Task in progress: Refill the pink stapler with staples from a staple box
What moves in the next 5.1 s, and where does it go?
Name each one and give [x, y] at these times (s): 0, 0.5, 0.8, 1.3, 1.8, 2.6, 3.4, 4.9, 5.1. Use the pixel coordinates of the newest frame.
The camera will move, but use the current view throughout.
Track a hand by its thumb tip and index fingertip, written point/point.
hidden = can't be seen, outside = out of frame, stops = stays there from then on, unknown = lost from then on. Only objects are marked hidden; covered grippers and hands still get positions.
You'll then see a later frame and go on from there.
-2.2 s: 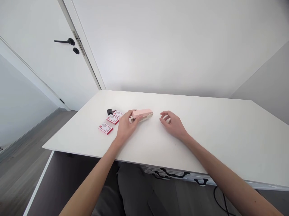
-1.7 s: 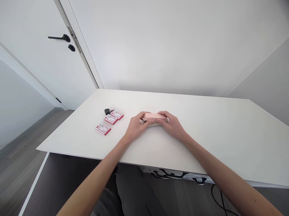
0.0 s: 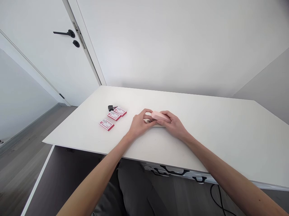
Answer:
pink stapler: [159, 118] [161, 119] [162, 120] [164, 121] [163, 122] [163, 121] [166, 109] [163, 109] [163, 109]
small strip of staples: hidden hidden hidden hidden hidden [149, 113] [147, 112] [157, 121] [158, 120]
left hand: [160, 121]/[154, 115] [159, 123]/[155, 117] [161, 126]/[158, 117] [160, 126]/[161, 125] [160, 124]/[158, 124] [150, 110]/[145, 110] [148, 110]/[143, 110] [154, 117]/[150, 115] [141, 116]/[139, 109]
right hand: [158, 119]/[158, 116] [161, 118]/[159, 113] [163, 119]/[159, 115] [165, 119]/[162, 118] [164, 120]/[162, 117] [165, 118]/[163, 113] [174, 108]/[181, 103] [156, 124]/[155, 120] [157, 123]/[156, 120]

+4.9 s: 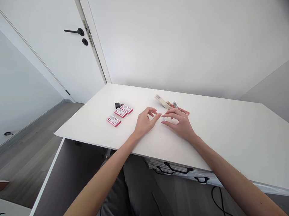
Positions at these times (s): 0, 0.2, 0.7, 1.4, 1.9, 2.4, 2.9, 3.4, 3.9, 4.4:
red and white staple box: [126, 109] [126, 109] [138, 108] [158, 112] [161, 115] [165, 123] [162, 123] [168, 127] stops
small strip of staples: [163, 119] [165, 118] [165, 117] [167, 114] [169, 113] [167, 116] [164, 119] [163, 121] hidden hidden
left hand: [160, 114]/[156, 112] [147, 113]/[145, 107] [147, 116]/[144, 105] [155, 117]/[155, 107] [157, 119]/[158, 109] [162, 128]/[164, 115] [162, 125]/[159, 121] [160, 122]/[161, 121] [160, 123]/[161, 121] [160, 124]/[162, 120]
right hand: [162, 121]/[161, 118] [163, 120]/[162, 117] [164, 120]/[163, 117] [167, 116]/[165, 113] [170, 114]/[167, 113] unknown

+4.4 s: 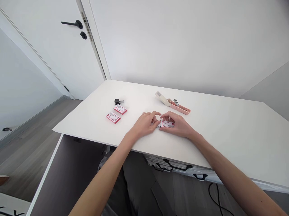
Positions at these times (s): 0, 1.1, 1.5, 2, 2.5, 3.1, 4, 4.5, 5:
pink stapler: [173, 104] [173, 104] [173, 104] [173, 104] [173, 104] [173, 104] [166, 103] [155, 114] [160, 115]
red and white staple box: [167, 124] [167, 124] [167, 126] hidden hidden [129, 108] stops
left hand: [160, 121]/[162, 117] [158, 117]/[161, 113] [165, 130]/[165, 121] [149, 115]/[149, 109] [148, 114]/[138, 104] [149, 115]/[142, 103] [150, 110]/[146, 104] [146, 107]/[147, 110] [153, 110]/[149, 112]
right hand: [160, 128]/[161, 119] [160, 128]/[161, 119] [171, 109]/[169, 111] [169, 111]/[169, 112] [168, 112]/[168, 113] [179, 112]/[182, 104] [172, 109]/[172, 107] [166, 116]/[165, 111] [168, 114]/[169, 109]

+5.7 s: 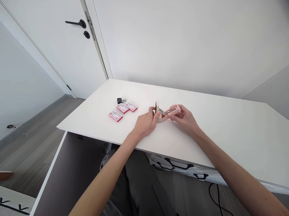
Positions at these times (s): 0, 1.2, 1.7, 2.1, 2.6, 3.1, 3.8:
pink stapler: [165, 114] [166, 116] [167, 115] [169, 115] [169, 116] [173, 118] hidden
left hand: [159, 112]/[156, 111] [170, 124]/[160, 115] [166, 118]/[157, 108] [162, 115]/[154, 104] [161, 115]/[159, 111] [166, 119]/[175, 118] [149, 96]/[144, 92]
right hand: [169, 115]/[170, 110] [168, 120]/[171, 116] [170, 113]/[170, 110] [170, 111]/[169, 108] [167, 113]/[166, 110] [190, 102]/[179, 106] [179, 105]/[175, 108]

